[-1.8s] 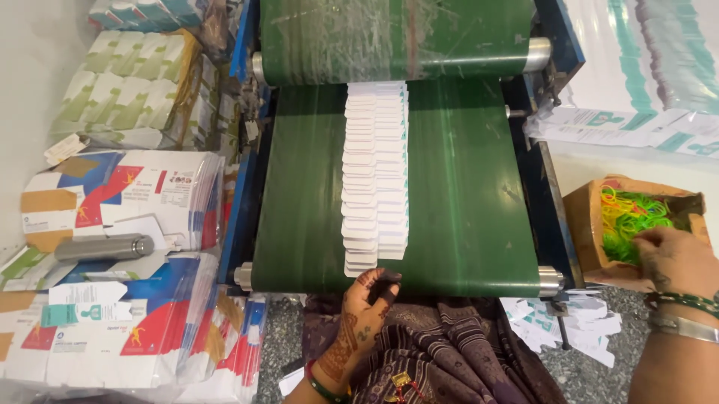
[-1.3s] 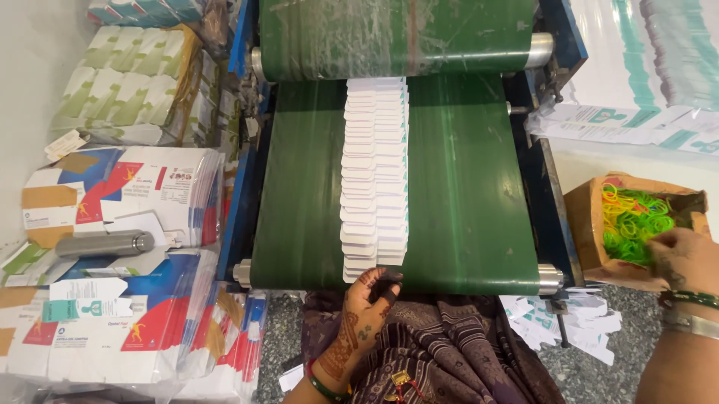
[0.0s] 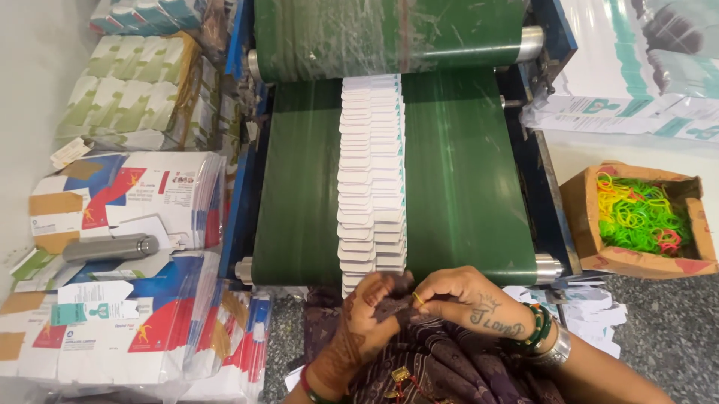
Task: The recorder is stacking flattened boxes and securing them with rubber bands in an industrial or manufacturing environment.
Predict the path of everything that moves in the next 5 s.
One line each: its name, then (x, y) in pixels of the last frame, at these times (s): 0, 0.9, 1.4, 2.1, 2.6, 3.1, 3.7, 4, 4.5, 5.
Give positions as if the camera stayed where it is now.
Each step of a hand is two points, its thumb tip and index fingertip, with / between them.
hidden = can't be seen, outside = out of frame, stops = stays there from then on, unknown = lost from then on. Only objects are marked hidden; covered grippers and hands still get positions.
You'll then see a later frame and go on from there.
first stack of white and teal flattened boxes: (372, 189) (372, 189) (376, 195) (369, 157) (368, 159) (366, 158) (383, 152) (389, 180) (406, 187) (438, 284)
yellow rubber band: (418, 300) (405, 280) hidden hidden hidden hidden hidden hidden hidden hidden
left hand: (412, 311)/(406, 289) (376, 310)/(364, 281) (363, 233)/(369, 224) (360, 190)/(348, 173) (360, 190)/(348, 174) (359, 192)/(345, 175) (359, 144)/(373, 144) (364, 145)/(373, 146) (381, 169)/(370, 157) (410, 232)/(396, 205)
right hand: (421, 308)/(416, 305) (428, 311)/(413, 300) (415, 221)/(396, 219) (399, 171)/(401, 160) (397, 173)/(397, 163) (397, 175)/(398, 163) (419, 124)/(391, 131) (410, 133)/(394, 147) (420, 155)/(405, 164) (453, 227)/(438, 209)

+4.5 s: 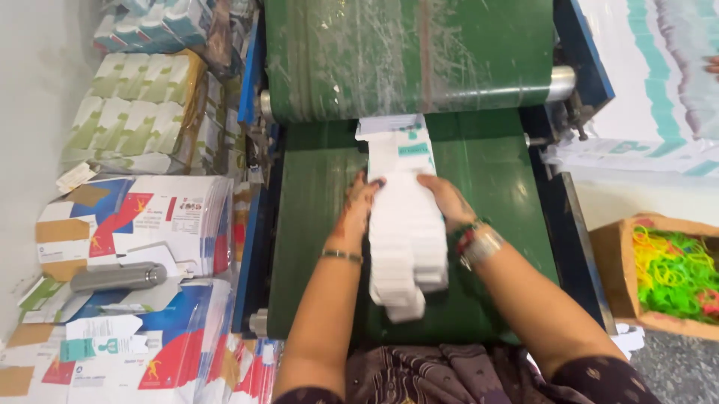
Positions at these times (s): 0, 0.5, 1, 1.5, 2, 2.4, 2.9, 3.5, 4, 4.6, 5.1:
first stack of white and teal flattened boxes: (404, 222) (435, 316) (473, 249) (402, 251) (406, 258) (396, 239) (383, 249) (379, 250) (387, 259) (403, 235) (424, 240)
yellow rubber band: hidden hidden hidden (440, 215) (460, 218) (475, 220) (416, 227) hidden hidden hidden hidden
left hand: (379, 187)/(367, 171) (409, 272)/(394, 236) (434, 327)/(368, 215) (404, 318)/(341, 234) (406, 285)/(397, 220) (396, 263)/(395, 200) (415, 249)/(394, 201) (294, 260)/(295, 222) (320, 281)/(316, 248) (366, 255)/(363, 219) (430, 300)/(435, 212)
right hand: (419, 180)/(404, 187) (454, 273)/(438, 247) (444, 308)/(438, 276) (435, 288)/(422, 224) (460, 236)/(465, 188) (465, 243)/(469, 202) (411, 273)/(401, 217) (409, 270)/(397, 221) (422, 278)/(411, 221) (449, 268)/(460, 195) (468, 267)/(466, 225)

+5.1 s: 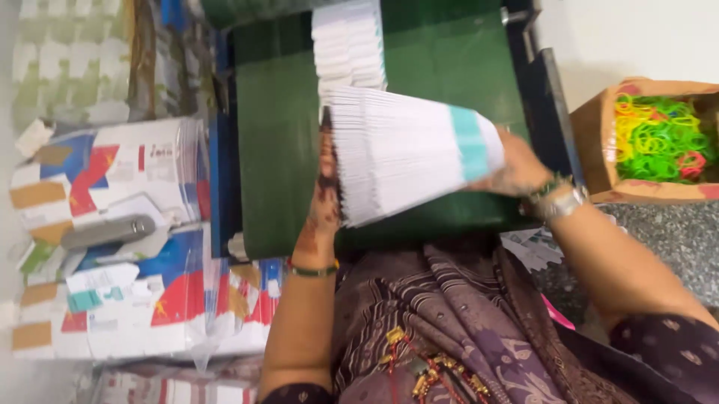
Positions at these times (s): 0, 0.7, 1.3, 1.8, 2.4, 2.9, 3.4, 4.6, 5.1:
first stack of white and teal flattened boxes: (410, 154) outside outside stops
second stack of white and teal flattened boxes: (349, 47) (349, 47) (349, 47) (349, 47) (349, 47) (360, 106) (353, 97) stops
yellow rubber band: hidden hidden hidden (434, 243) (381, 243) hidden hidden hidden hidden
left hand: (403, 199)/(405, 100) (321, 227)/(315, 211) (388, 243)/(385, 224) (440, 248)/(432, 231) (379, 244)/(360, 216) (346, 134)/(346, 126) (340, 116)/(331, 95) (342, 124)/(322, 100) (341, 128)/(326, 105)
right hand: (464, 183)/(460, 137) outside (683, 137)/(686, 134) (449, 246)/(444, 243) (406, 239)/(391, 231) (396, 114)/(391, 114) (376, 101)/(397, 80) (376, 111)/(394, 83) (378, 115)/(397, 89)

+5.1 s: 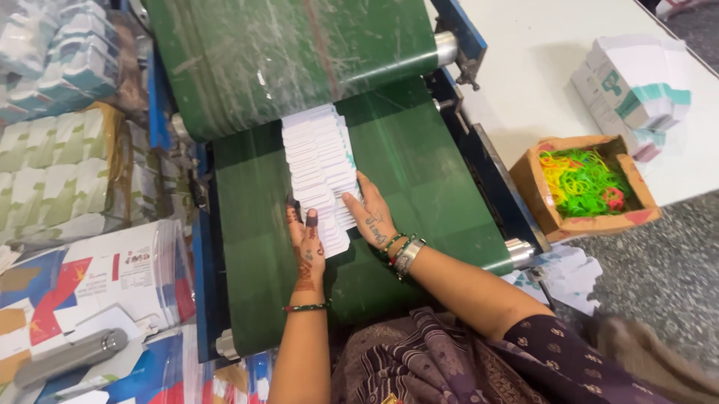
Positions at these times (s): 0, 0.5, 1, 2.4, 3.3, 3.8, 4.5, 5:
second stack of white and teal flattened boxes: (321, 180) (323, 179) (328, 187) (321, 188) (336, 179) (361, 200) (371, 216) (405, 200)
left hand: (313, 210)/(297, 191) (303, 206)/(306, 195) (318, 202)/(302, 186) (315, 209)/(300, 190) (300, 161)/(320, 155) (327, 159)/(328, 164) (360, 208)/(325, 186) (407, 251)/(325, 175)
right hand: (346, 195)/(359, 170) (352, 192)/(362, 173) (354, 190)/(362, 171) (353, 197)/(361, 177) (352, 132)/(334, 144) (354, 142)/(352, 151) (383, 189)/(374, 181) (413, 240)/(406, 188)

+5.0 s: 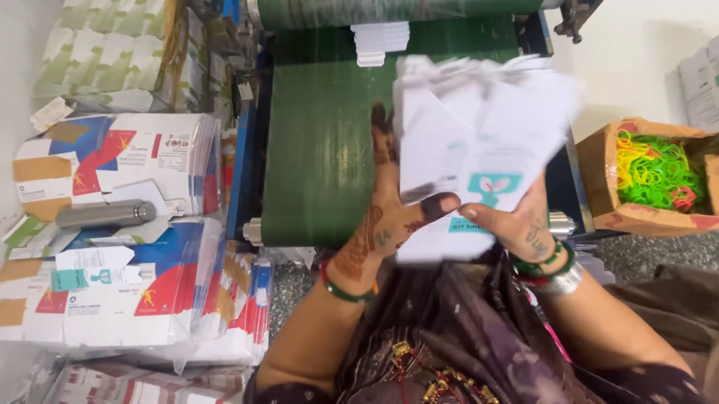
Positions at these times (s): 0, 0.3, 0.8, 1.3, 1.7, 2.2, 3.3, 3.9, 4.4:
second stack of white and teal flattened boxes: (477, 155) (457, 134) (404, 171) (412, 166) (405, 166) (475, 179) (501, 189) (417, 151) (401, 167)
yellow rubber band: hidden hidden (430, 127) (418, 127) (409, 127) hidden hidden hidden (410, 131)
left hand: (456, 212)/(395, 120) (446, 186)/(403, 114) (409, 201)/(393, 131) (401, 189)/(401, 130) (399, 180)/(389, 126) (343, 107)/(345, 111) (435, 274)/(435, 233) (418, 224)/(420, 178) (365, 229)/(342, 149)
right hand: (463, 206)/(468, 155) (439, 198)/(449, 160) (431, 192)/(419, 129) (490, 132)/(488, 112) (409, 189)/(404, 126) (488, 204)/(496, 157) (543, 199)/(516, 187) (452, 204)/(474, 127) (423, 197)/(401, 125)

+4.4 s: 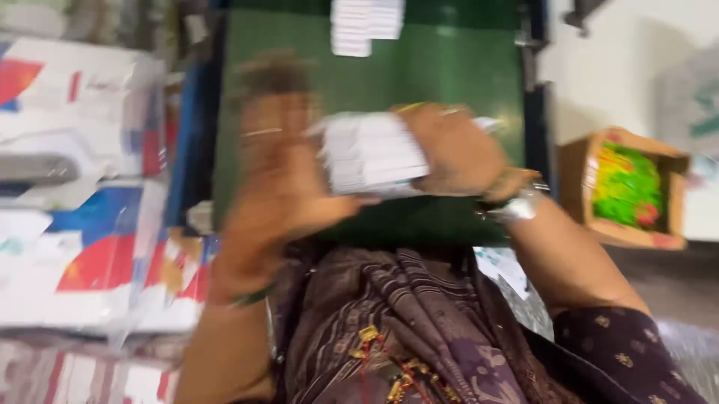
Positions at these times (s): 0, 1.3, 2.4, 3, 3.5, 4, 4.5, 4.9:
second stack of white and teal flattened boxes: (393, 151) (370, 140) (383, 156) (400, 149) (383, 178) (516, 175) outside (709, 27)
left hand: (346, 222)/(323, 124) (408, 145)/(390, 70) (329, 178)/(309, 113) (374, 202)/(348, 106) (301, 187)/(302, 144) (570, 297)/(578, 126) (312, 231)/(301, 207) (375, 237)/(371, 213)
right hand: (414, 187)/(399, 100) (407, 166)/(402, 94) (412, 184)/(402, 105) (472, 195)/(499, 102) (437, 208)/(441, 134) (500, 248)/(506, 200) (671, 96)/outside (618, 173)/(626, 167)

